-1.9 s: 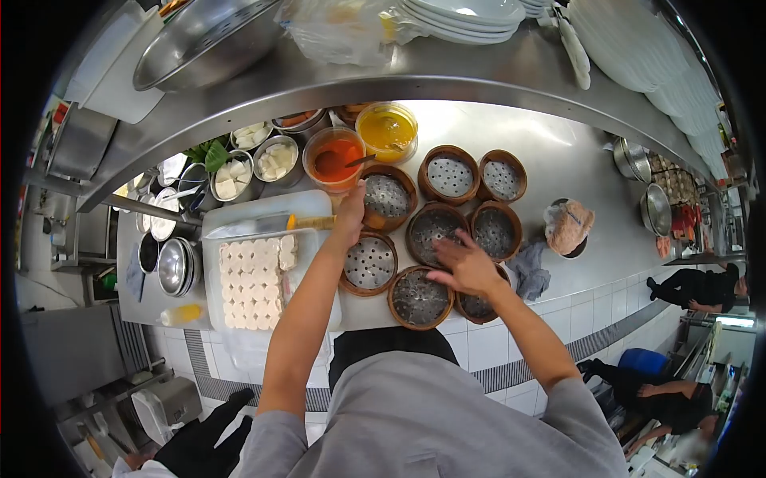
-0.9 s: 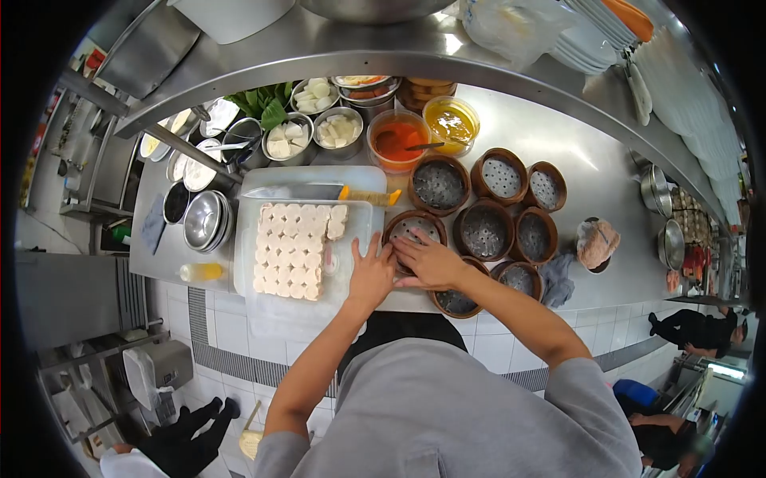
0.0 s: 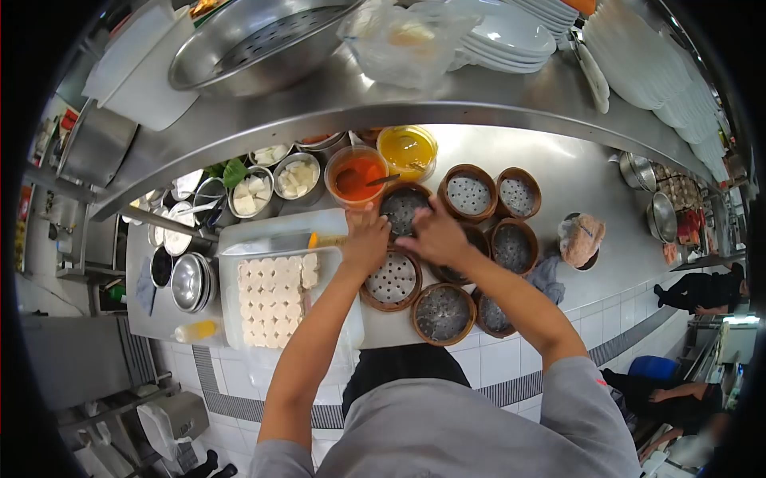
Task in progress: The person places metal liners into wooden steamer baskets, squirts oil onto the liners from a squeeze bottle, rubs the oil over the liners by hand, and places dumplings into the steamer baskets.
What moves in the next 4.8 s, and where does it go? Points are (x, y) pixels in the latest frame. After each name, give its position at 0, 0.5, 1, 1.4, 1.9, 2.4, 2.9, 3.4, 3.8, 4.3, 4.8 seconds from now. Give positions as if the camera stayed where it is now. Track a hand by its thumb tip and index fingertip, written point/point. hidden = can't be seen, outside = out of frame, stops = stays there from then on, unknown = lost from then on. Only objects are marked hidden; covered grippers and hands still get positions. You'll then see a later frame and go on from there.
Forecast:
left hand: (377, 241)/(388, 219) (387, 237)/(394, 221) (452, 284)/(448, 257) (430, 350)/(433, 310) (453, 351)/(465, 310) (471, 337)/(480, 309) (459, 322)/(468, 299) (408, 328)/(421, 317) (413, 322)/(416, 313) stops
right hand: (399, 246)/(420, 228) (452, 225)/(457, 213) (469, 284)/(474, 271) (488, 344)/(499, 316) (486, 329)/(500, 300) (498, 330)/(513, 306) (505, 267)/(515, 249) (441, 355)/(446, 324) (427, 335)/(443, 297) (449, 349)/(461, 319) (444, 347)/(456, 316)

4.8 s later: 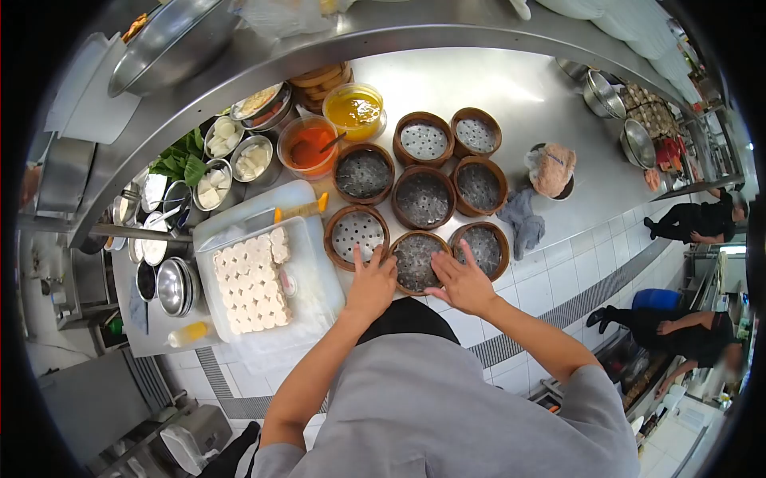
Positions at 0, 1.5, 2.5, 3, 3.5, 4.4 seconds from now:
left hand: (389, 277)/(392, 265) (377, 253)/(388, 235) (340, 267)/(345, 249) (324, 291)/(327, 275) (340, 293)/(341, 275) (327, 312)/(326, 294)
right hand: (424, 296)/(432, 263) (418, 154)/(432, 140) (350, 212)/(350, 177) (459, 149)/(467, 133) (452, 134)/(460, 119) (456, 146)/(467, 131)

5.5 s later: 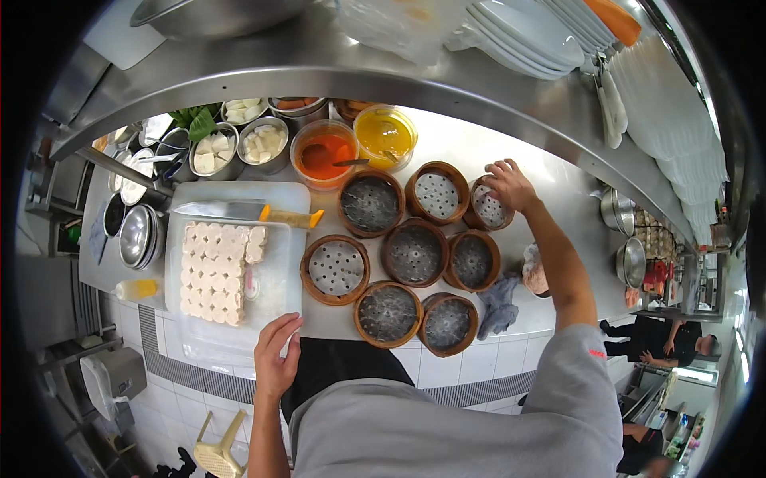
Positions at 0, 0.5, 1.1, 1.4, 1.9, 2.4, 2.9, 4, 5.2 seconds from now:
left hand: (295, 335)/(300, 319) (306, 338)/(311, 324) (293, 329)/(297, 312) (283, 328)/(287, 311) (211, 326)/(201, 309) (186, 273)/(171, 261) (179, 278)/(169, 263) (238, 239)/(244, 217) (239, 241)/(246, 224)
right hand: (492, 189)/(486, 176) (486, 193)/(476, 182) (485, 215)/(490, 202) (487, 210)/(490, 200) (306, 282)/(304, 259) (242, 234)/(255, 234) (253, 238)/(274, 231) (246, 223)/(262, 224) (264, 227)/(274, 223)

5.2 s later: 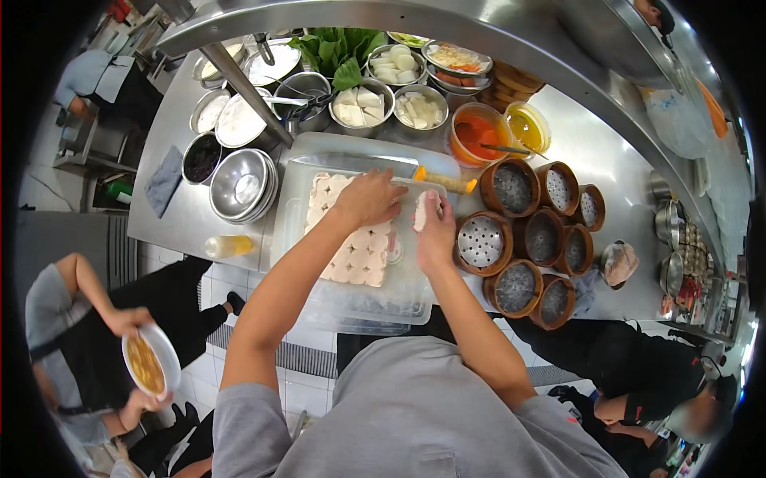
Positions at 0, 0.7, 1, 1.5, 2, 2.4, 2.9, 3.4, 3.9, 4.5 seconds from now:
slab of stuck-together dumplings: (352, 237) (352, 237) (352, 237) (352, 237) (352, 237) (361, 227) (361, 233) (391, 226) (370, 231) (382, 257)
single dumpling: (425, 203) (483, 230) (503, 230) (520, 220) (511, 191) (505, 190) stops
single dumpling: (420, 220) (489, 232) (508, 235) (536, 224) (525, 196) stops
left hand: (397, 203)/(403, 186) (495, 237)/(490, 213) (515, 234)/(514, 219) (526, 227)/(522, 205) (508, 198)/(513, 179) (337, 210)/(311, 203) (325, 201)/(303, 207) (370, 264)/(365, 243) (351, 277)/(332, 256) (348, 262)/(346, 244)
right hand: (434, 193)/(434, 191) (512, 205)/(498, 218) (527, 209)/(513, 221) (550, 204)/(542, 215) (523, 205)/(528, 185) (416, 246)/(416, 226) (390, 225)/(393, 214) (424, 194)/(389, 203) (401, 239)/(396, 220) (414, 261)/(402, 236)

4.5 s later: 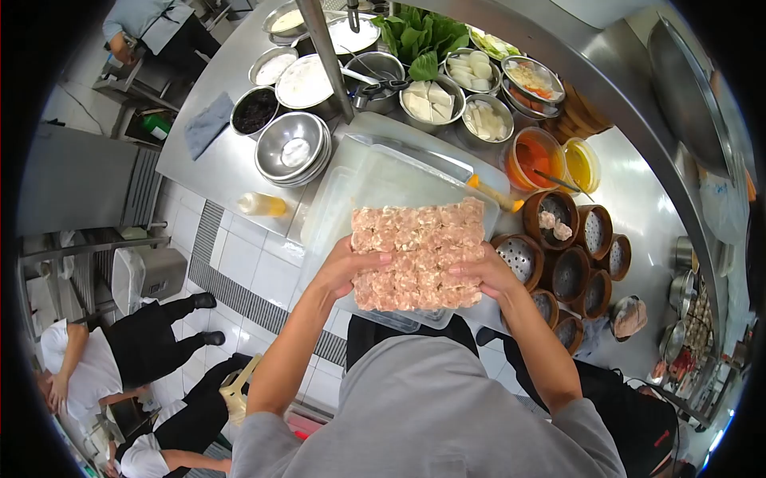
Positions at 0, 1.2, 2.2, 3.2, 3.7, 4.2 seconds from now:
slab of stuck-together dumplings: (418, 256) (422, 253) (423, 252) (400, 243) (413, 239) (413, 236)
left hand: (389, 253)/(389, 235) (387, 252)/(389, 227) (386, 254)/(387, 226) (401, 261)/(390, 198) (424, 265)/(429, 231) (418, 260)/(425, 244)
right hand: (452, 269)/(444, 240) (465, 264)/(448, 232) (468, 262)/(449, 228) (446, 230)/(459, 204) (444, 235)/(436, 211) (443, 240)/(431, 214)

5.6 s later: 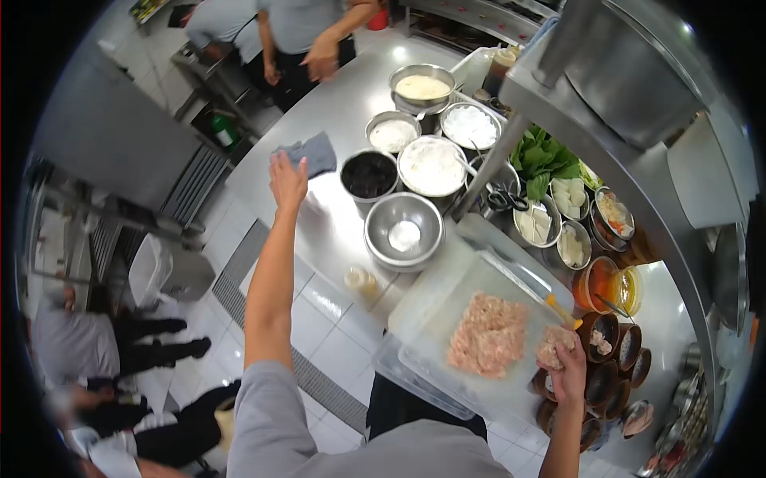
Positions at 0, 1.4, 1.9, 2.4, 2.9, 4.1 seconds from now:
small clump of dumplings: (554, 348) (545, 327) (545, 374) (558, 350) (524, 317) (557, 360)
oil squeeze bottle: (363, 283) (413, 61) (465, 88) hidden hidden hidden
left hand: (307, 157)/(283, 149) (410, 65)/(399, 41) (479, 77)/(473, 64) (418, 60)/(409, 55) (514, 295)/(517, 302) (572, 329)/(549, 314)
right hand: (559, 342)/(561, 322) (553, 321)/(556, 306) (554, 372)/(564, 359) (560, 351)/(568, 340) (531, 322)/(537, 310) (560, 371)/(557, 349)

